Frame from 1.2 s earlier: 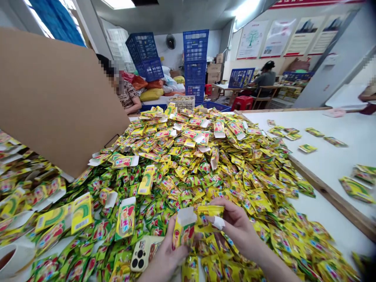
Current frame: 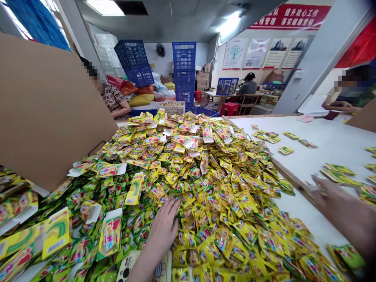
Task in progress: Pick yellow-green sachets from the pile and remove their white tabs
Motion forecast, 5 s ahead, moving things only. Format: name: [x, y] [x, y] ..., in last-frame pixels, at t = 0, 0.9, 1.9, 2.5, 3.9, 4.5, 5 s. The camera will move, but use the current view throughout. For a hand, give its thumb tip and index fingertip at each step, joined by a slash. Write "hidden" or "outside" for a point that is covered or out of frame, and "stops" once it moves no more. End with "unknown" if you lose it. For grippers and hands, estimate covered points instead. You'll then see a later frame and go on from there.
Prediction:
yellow snack carton: [110, 233] [110, 233] [160, 236] [185, 251] [219, 273] [315, 158] [315, 158]
yellow-green sachets: hidden [184, 221] [210, 209] [188, 241] hidden hidden hidden
left hand: [176, 217]/[180, 200] [176, 223]/[178, 217] [164, 234]/[163, 222] [207, 271]/[201, 245] outside/[224, 248] [173, 237]/[171, 225] [166, 220]/[170, 218]

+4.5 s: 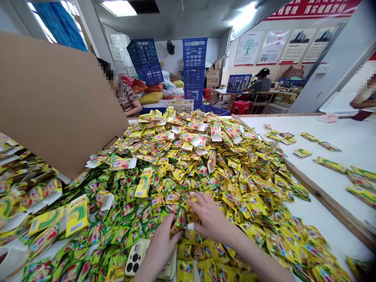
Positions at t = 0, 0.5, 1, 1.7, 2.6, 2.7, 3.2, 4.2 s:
yellow snack carton: [144, 183] [144, 183] [147, 183] [184, 242] [221, 249] [265, 203] hidden hidden
green and yellow sachets: [182, 219] [180, 221] [208, 223] [191, 223] hidden hidden hidden hidden
green and yellow sachets: hidden hidden hidden hidden hidden hidden [145, 202] [197, 226]
left hand: [179, 230]/[178, 219] [174, 214]/[177, 212] [152, 181]/[138, 173] [202, 264]/[197, 234] outside/[213, 219] [190, 222]/[187, 202] [151, 199]/[150, 195] [179, 219]/[184, 210]
right hand: [197, 220]/[187, 203] [186, 220]/[190, 217] [224, 233]/[209, 229] [198, 226]/[187, 226] [242, 252]/[233, 263] [282, 214]/[271, 210] [216, 232]/[212, 227] [201, 227]/[194, 216]

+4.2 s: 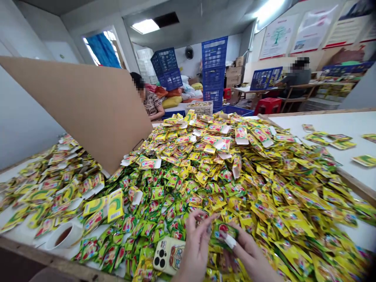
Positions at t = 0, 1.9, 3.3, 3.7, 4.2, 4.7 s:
yellow snack carton: [115, 205] outside hidden hidden hidden hidden
yellow sachets: hidden hidden hidden [260, 214] [224, 235] [237, 226]
left hand: [205, 224]/[209, 214] outside/[258, 272] [196, 223]/[196, 203] [192, 215]/[194, 207] unknown
right hand: [228, 236]/[220, 223] outside [243, 221]/[242, 220] [262, 212]/[262, 213] [232, 228]/[226, 224] [239, 229]/[236, 211]

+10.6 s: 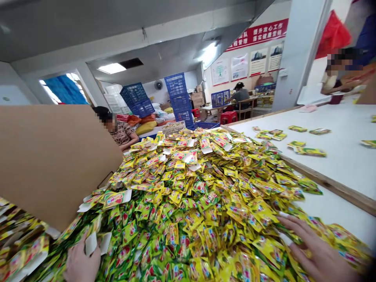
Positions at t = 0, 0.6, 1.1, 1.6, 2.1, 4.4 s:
yellow snack carton: hidden [124, 199] [144, 194] stops
yellow sachets: hidden hidden hidden hidden [207, 216] [202, 222]
left hand: [95, 240]/[85, 234] [126, 210]/[122, 205] [179, 196]/[175, 184] [179, 274]/[183, 265] [195, 212]/[195, 210] unknown
right hand: [289, 237]/[279, 219] [267, 236]/[259, 217] [279, 235]/[267, 215] [216, 244]/[209, 233] [209, 202]/[213, 208] [205, 225]/[203, 213]

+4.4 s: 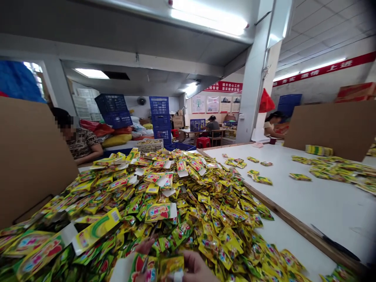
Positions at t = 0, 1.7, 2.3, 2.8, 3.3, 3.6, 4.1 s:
yellow snack carton: [161, 211] [161, 211] [161, 211] [161, 211] [161, 211] [167, 210] [152, 241]
yellow-green sachets: hidden hidden hidden [167, 254] [179, 246] [211, 232] [205, 237]
right hand: [175, 272]/[174, 253] [270, 223]/[264, 213] [200, 269]/[193, 263] [179, 256]/[171, 239] [181, 252]/[179, 251] [206, 221]/[206, 228] [204, 227]/[208, 234]

